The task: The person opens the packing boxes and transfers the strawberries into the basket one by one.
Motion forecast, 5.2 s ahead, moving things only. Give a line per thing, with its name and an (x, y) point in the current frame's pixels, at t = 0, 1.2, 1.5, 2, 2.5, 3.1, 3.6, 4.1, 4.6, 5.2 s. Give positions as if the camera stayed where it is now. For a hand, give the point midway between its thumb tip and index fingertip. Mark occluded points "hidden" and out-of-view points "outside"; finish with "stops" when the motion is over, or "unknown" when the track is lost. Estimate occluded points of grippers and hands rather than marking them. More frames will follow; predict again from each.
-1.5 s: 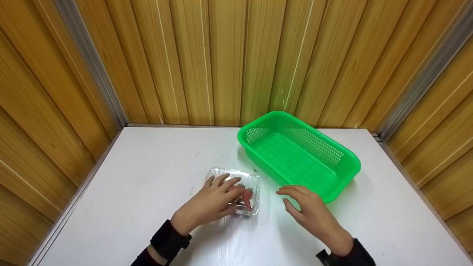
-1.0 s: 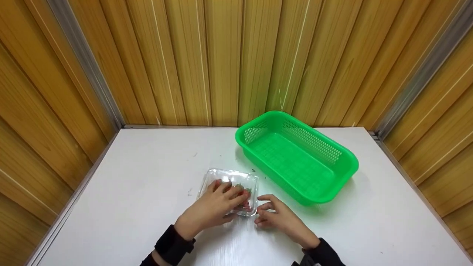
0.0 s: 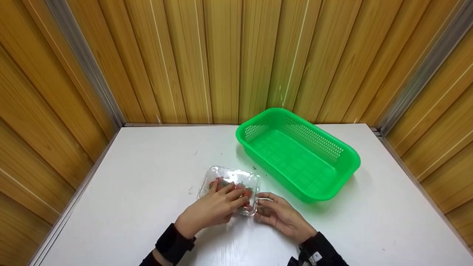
clear plastic clamshell box: (230, 191) (227, 198) (231, 199) (227, 199) (225, 200) (224, 200) (225, 200) (224, 199) (221, 200) (212, 193)
left hand: (243, 209) (258, 220) (249, 233) (245, 225) (242, 207) (241, 203) (240, 203) (236, 193) (227, 185) (180, 162)
right hand: (263, 202) (259, 223) (258, 229) (263, 190) (260, 192) (258, 193) stops

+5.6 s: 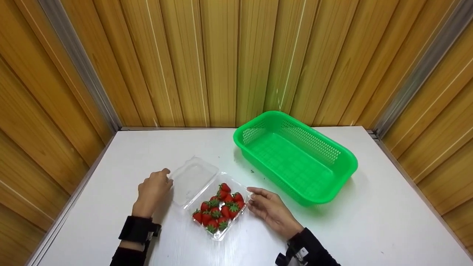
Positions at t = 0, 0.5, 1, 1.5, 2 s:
left hand: (174, 179) (174, 179) (209, 183) (225, 205) (220, 211)
right hand: (255, 196) (263, 199) (360, 160) (359, 164) (356, 165)

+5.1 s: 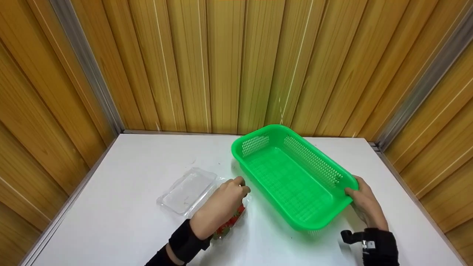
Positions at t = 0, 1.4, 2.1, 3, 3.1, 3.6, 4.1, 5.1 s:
red strawberry: (241, 193) (307, 209) hidden (299, 223) stops
left hand: (248, 196) (308, 214) (309, 220) (246, 210) (235, 210) (217, 213) stops

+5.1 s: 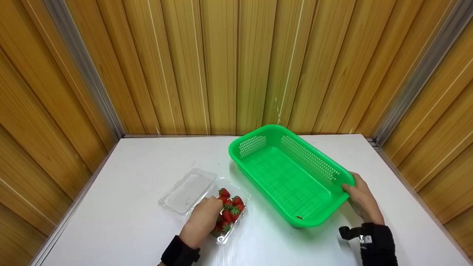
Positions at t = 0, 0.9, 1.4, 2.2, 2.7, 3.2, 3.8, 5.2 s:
red strawberry: hidden (216, 201) (217, 196) (227, 192) (267, 183) (300, 198) hidden (278, 198)
left hand: (220, 215) (220, 209) (223, 200) (233, 197) (272, 185) (303, 202) (304, 214) (238, 204)

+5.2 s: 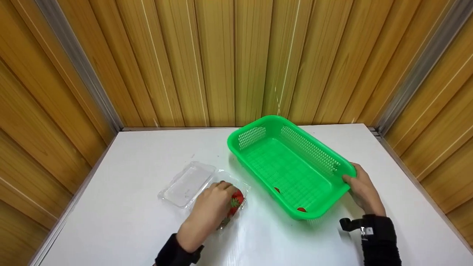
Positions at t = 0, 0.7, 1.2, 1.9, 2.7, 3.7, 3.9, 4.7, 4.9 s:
red strawberry: hidden hidden hidden hidden (216, 201) (265, 187) (278, 188) (298, 200) (298, 201)
left hand: (236, 197) (213, 215) (213, 214) (215, 214) (221, 208) (267, 192) (281, 193) (302, 204) (303, 205)

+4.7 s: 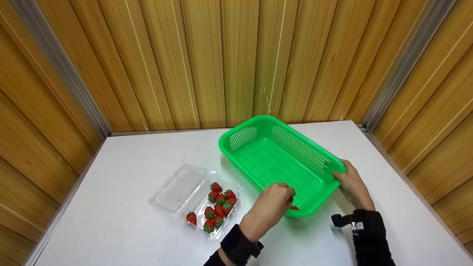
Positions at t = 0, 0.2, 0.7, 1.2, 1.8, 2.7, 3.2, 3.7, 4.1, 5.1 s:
red strawberry: (290, 199) (290, 199) (291, 199) (282, 192) (272, 184) stops
red strawberry: (209, 212) (209, 212) (209, 212) (209, 212) hidden hidden hidden (210, 209) (213, 204) (247, 192)
left hand: (294, 203) (295, 203) (295, 204) (286, 198) (224, 194) (217, 215) (216, 213) (215, 212) (216, 210) (252, 195)

